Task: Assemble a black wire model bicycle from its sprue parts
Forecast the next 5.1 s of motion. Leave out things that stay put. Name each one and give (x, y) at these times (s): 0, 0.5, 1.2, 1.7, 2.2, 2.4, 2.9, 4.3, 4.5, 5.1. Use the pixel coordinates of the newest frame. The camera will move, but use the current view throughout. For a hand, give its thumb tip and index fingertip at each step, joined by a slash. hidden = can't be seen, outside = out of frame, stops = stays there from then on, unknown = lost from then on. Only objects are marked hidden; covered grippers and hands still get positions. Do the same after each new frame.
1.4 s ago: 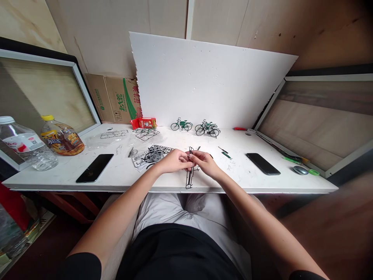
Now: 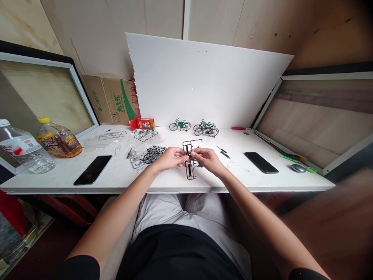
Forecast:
left hand: (193, 157)/(190, 158) (190, 153)/(185, 154) (190, 152)/(188, 154) (191, 155)/(187, 156) (193, 158)/(191, 159) (193, 160)/(193, 159) (195, 162)/(197, 161) (193, 157)/(188, 149) (190, 153)/(187, 146) (189, 153)/(192, 151)
right hand: (191, 153)/(190, 158) (189, 155)/(188, 154) (192, 153)/(192, 152) (190, 156)/(194, 157) (191, 156)/(196, 157) (190, 157)/(193, 153) (191, 158)/(194, 157) (197, 153)/(191, 155) (200, 147)/(196, 146) (192, 154)/(197, 145)

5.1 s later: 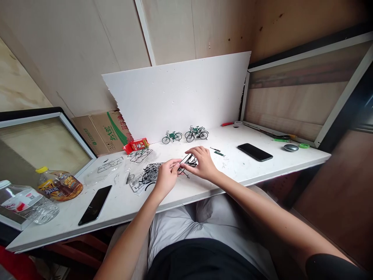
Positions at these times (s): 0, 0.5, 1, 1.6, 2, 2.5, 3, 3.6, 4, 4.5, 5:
black plastic sprue frame: (186, 163) (187, 164) (188, 177) (178, 184) (175, 185) (177, 176) (183, 157) (189, 153) stops
left hand: (180, 163)/(183, 161) (177, 161)/(179, 160) (188, 164)/(187, 161) (186, 161)/(186, 168) (186, 163)/(183, 172) (180, 159)/(180, 161) (181, 162)/(178, 156) (179, 157)/(182, 158) (180, 158)/(180, 157) (185, 164)/(183, 163) (187, 168)/(184, 167)
right hand: (182, 164)/(185, 154) (190, 155)/(189, 156) (187, 158)/(187, 161) (190, 167)/(185, 169) (187, 170)/(185, 173) (184, 162)/(182, 163) (181, 158)/(181, 156) (183, 161)/(180, 163) (181, 165)/(181, 165) (185, 165)/(184, 168) (191, 170)/(188, 171)

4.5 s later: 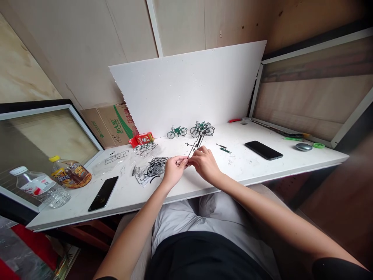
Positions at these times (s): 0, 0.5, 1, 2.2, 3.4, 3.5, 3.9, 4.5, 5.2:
black plastic sprue frame: (195, 147) (194, 149) (188, 148) (182, 151) (170, 158) (170, 162) (171, 163) (170, 163) (181, 153)
left hand: (190, 159)/(189, 158) (192, 163)/(189, 162) (191, 161)/(191, 163) (190, 161)/(188, 163) (184, 157)/(184, 156) (184, 156)/(186, 156) (184, 157)/(187, 159) (181, 156)/(185, 160) (195, 164)/(193, 159)
right hand: (191, 160)/(189, 164) (196, 165)/(193, 167) (199, 165)/(194, 167) (197, 164)/(193, 167) (190, 162)/(190, 163) (187, 164)/(188, 165) (190, 165)/(190, 167) (189, 165)/(187, 166) (200, 162)/(194, 164)

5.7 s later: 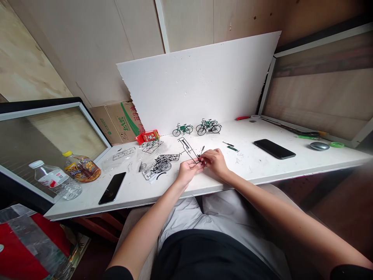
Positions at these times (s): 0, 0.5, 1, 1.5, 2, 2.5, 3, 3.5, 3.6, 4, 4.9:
black plastic sprue frame: (189, 151) (191, 148) (201, 148) (201, 147) (206, 146) (195, 150) (194, 147) (190, 153) (189, 153) (185, 147) (183, 157)
left hand: (204, 164)/(202, 159) (198, 159)/(196, 157) (196, 157)/(195, 158) (196, 157)/(194, 156) (197, 157)/(194, 157) (198, 157)/(198, 161) (196, 156)/(197, 160) (198, 157)/(198, 160) (198, 160)/(200, 161) (191, 161)/(194, 161) (193, 160)/(194, 165)
right hand: (207, 158)/(201, 160) (203, 157)/(199, 159) (202, 153)/(205, 149) (198, 157)/(196, 157) (199, 160)/(196, 162) (199, 157)/(197, 156) (200, 157)/(195, 150) (199, 159)/(194, 155) (198, 159)/(195, 158) (196, 155)/(195, 160) (199, 158)/(195, 159)

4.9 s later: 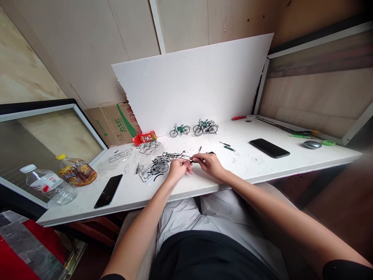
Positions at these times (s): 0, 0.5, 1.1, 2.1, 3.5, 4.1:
black plastic sprue frame: (180, 158) (188, 148) (185, 151) (182, 150) (207, 156) (211, 158)
right hand: (195, 159)/(192, 160) (195, 155)/(196, 160) (194, 157)/(194, 162) (196, 159)/(193, 159) (197, 159)/(197, 167) (197, 163)/(193, 158)

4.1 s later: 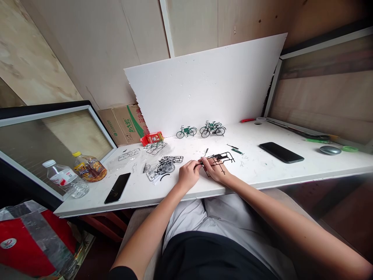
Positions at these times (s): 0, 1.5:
black plastic sprue frame: (218, 160) (195, 147)

